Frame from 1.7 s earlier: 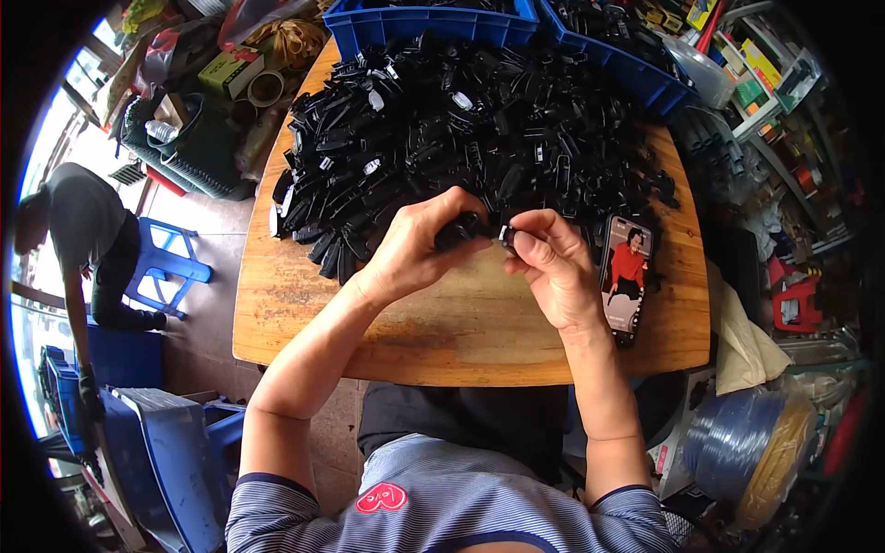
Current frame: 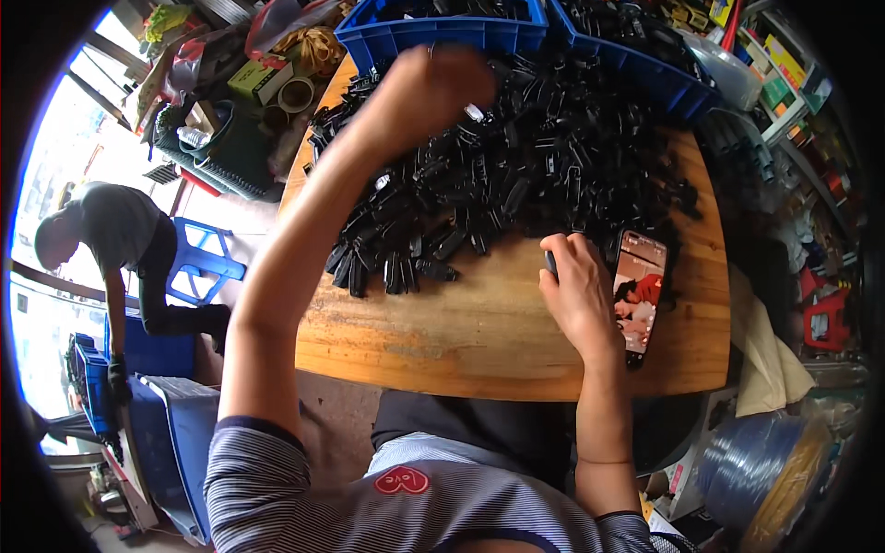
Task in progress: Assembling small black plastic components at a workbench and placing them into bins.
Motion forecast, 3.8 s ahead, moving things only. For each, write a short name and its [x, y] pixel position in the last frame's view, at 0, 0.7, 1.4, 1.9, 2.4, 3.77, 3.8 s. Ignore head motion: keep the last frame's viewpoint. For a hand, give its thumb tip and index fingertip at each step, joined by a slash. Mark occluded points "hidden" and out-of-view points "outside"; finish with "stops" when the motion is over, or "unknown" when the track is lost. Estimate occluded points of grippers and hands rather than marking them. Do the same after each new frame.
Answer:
black plastic clip part: [550, 263] [501, 256] [503, 259] [496, 304] hidden hidden hidden
stack of black plastic clips: hidden [445, 319] [480, 260] [470, 280] [460, 242] [462, 275] [461, 274]
left hand: [471, 92]/[467, 88] [436, 312]/[440, 301] [477, 279]/[483, 246] [466, 296]/[474, 264] [453, 247]/[478, 226] [474, 289]/[462, 264] [476, 290]/[464, 263]
right hand: [548, 272]/[547, 247] [493, 264]/[502, 244] [520, 260]/[509, 239] [494, 275]/[489, 269] [520, 230]/[531, 200] [527, 253]/[526, 235] [528, 253]/[526, 234]

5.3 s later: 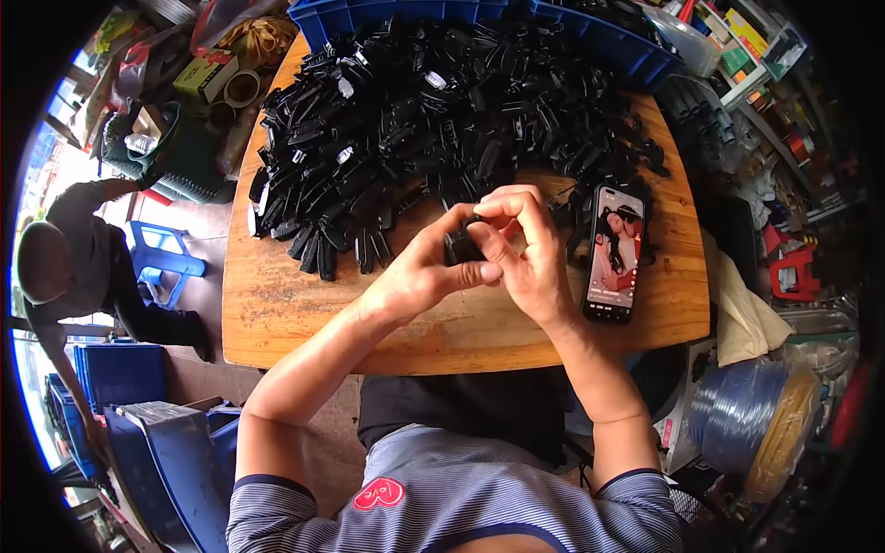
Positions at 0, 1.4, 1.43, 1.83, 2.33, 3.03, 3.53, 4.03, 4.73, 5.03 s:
stack of black plastic clips: [463, 243] [450, 231] [450, 233] [454, 235] [463, 240] [432, 77] hidden hidden hidden hidden
stack of black plastic clips: hidden hidden hidden hidden hidden hidden hidden [453, 219] [495, 222] [500, 225]
left hand: [499, 266]/[498, 225] [484, 243]/[478, 221] [484, 244]/[478, 222] [484, 254]/[477, 230] [494, 244]/[493, 231] [446, 46]/[451, 40] [467, 168]/[459, 164] [451, 225]/[455, 203] [491, 244]/[491, 207] [507, 235]/[508, 206]
right hand: [481, 223]/[481, 209] [516, 220]/[498, 209] [515, 222]/[496, 211] [517, 231]/[496, 226] [498, 229]/[486, 211] [548, 186]/[547, 167] [546, 185]/[546, 171] [540, 208]/[541, 178] [524, 215]/[534, 219] [517, 210]/[496, 185]

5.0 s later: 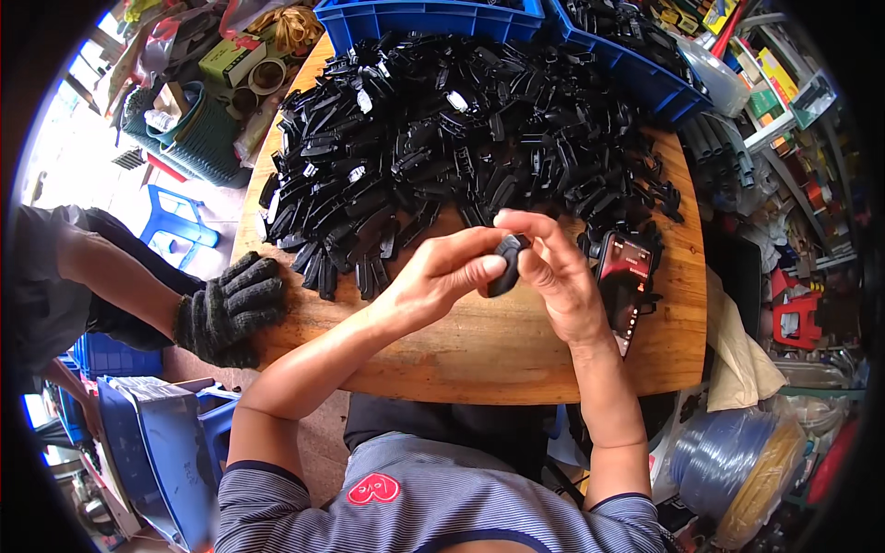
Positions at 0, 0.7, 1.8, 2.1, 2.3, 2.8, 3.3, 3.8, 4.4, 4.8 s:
stack of black plastic clips: [503, 267] [436, 213] [497, 245] [495, 247] [476, 248] [476, 257] [456, 269] [471, 300] [457, 248] [452, 245]
black plastic clip part: hidden hidden hidden hidden hidden hidden hidden [521, 252] [492, 257] [502, 250]
left hand: [509, 278]/[514, 246] [448, 219]/[428, 200] [510, 271]/[513, 235] [504, 266]/[507, 232] [488, 273]/[493, 239] [498, 282]/[494, 253] [477, 302]/[500, 270] [473, 304]/[481, 289] [481, 267]/[482, 233] [476, 272]/[475, 240]
right hand: [521, 257]/[505, 224] [564, 223]/[570, 197] [540, 257]/[540, 238] [546, 244]/[541, 232] [524, 245]/[515, 237] [513, 262]/[498, 225] [559, 228]/[561, 213] [507, 253]/[522, 247] [500, 261]/[493, 242] [522, 247]/[511, 240]

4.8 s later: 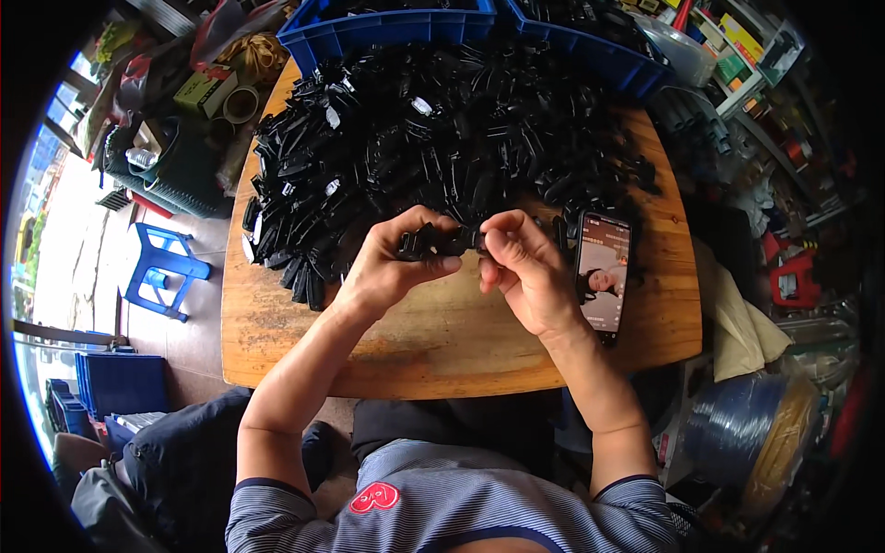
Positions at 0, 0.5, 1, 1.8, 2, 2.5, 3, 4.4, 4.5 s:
black plastic clip part: [478, 241] [479, 268] hidden hidden hidden hidden hidden hidden hidden
stack of black plastic clips: hidden hidden hidden hidden [507, 258] [472, 250] [461, 252] [407, 217] [398, 222]
left hand: [457, 267]/[452, 235] [453, 273]/[451, 236] [456, 249]/[460, 243] outside [469, 122]/[469, 121] [435, 239]/[449, 219] [452, 266]/[458, 232] [421, 217]/[421, 203] [423, 228]/[413, 209]
right hand: [497, 235]/[486, 230] [481, 243]/[474, 244] [463, 254]/[460, 226] [497, 263]/[496, 244] [514, 266]/[513, 254] [472, 262]/[477, 253] [478, 242]/[467, 234] [505, 227]/[507, 202] [498, 243]/[495, 214]

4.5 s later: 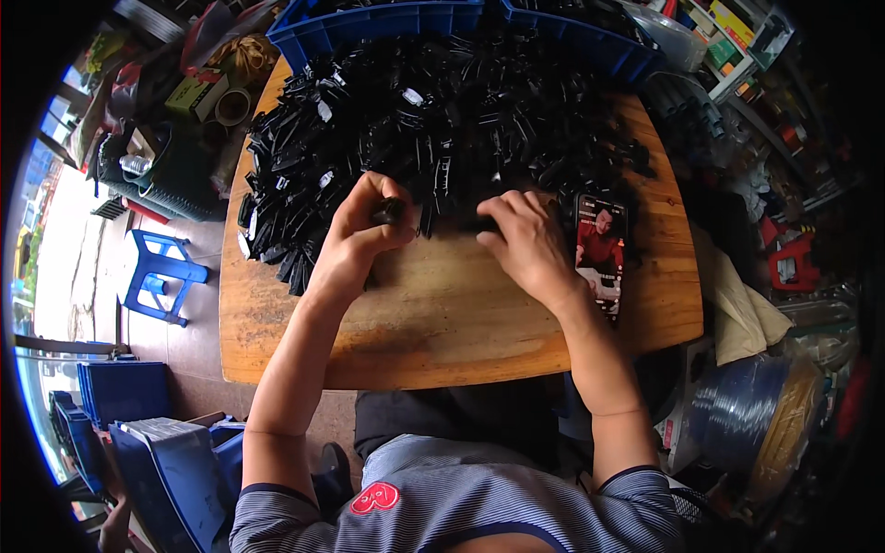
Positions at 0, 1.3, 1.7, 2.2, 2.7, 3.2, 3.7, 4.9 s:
stack of black plastic clips: [389, 213] [416, 275] [427, 255] [428, 254] [439, 258] [415, 232] [429, 237] [422, 244]
black plastic clip part: hidden [498, 228] [463, 231] [483, 258] hidden hidden hidden hidden
left hand: [414, 217]/[404, 199] [412, 275]/[422, 253] [454, 269]/[453, 232] [452, 269]/[451, 229] [472, 275]/[472, 225] [408, 232]/[414, 204] [452, 258]/[450, 212] [452, 267]/[434, 232]
right hand: [491, 231]/[486, 203] [497, 240]/[494, 217] [468, 245]/[469, 228] [483, 241]/[477, 233] [456, 252]/[453, 218] [459, 258]/[448, 219] [471, 242]/[479, 232] [477, 233]/[480, 234]

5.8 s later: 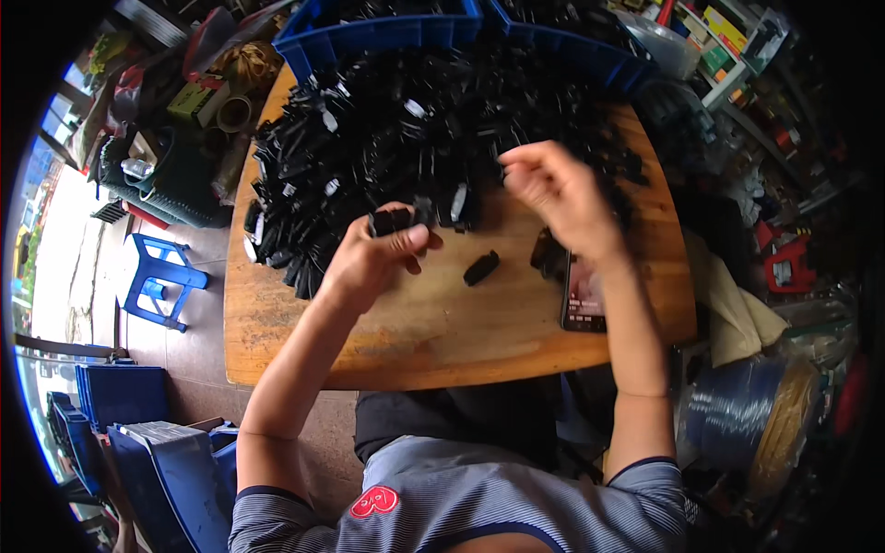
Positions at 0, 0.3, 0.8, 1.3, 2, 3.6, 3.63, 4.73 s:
stack of black plastic clips: [398, 220] outside hidden hidden hidden hidden hidden hidden
black plastic clip: hidden hidden hidden hidden hidden [451, 253] [451, 254] [409, 247]
left hand: [423, 220]/[423, 217] outside [459, 230]/[469, 194] [442, 250]/[447, 243] [420, 257]/[420, 235] [447, 269]/[447, 232] [448, 272]/[448, 233] [405, 252]/[404, 228]
right hand: [513, 178]/[512, 163] [551, 149]/[552, 137] [496, 196]/[484, 145] [523, 234]/[508, 221] [467, 268]/[462, 250] [479, 247]/[475, 245] [480, 248]/[474, 246] [474, 261]/[476, 245]

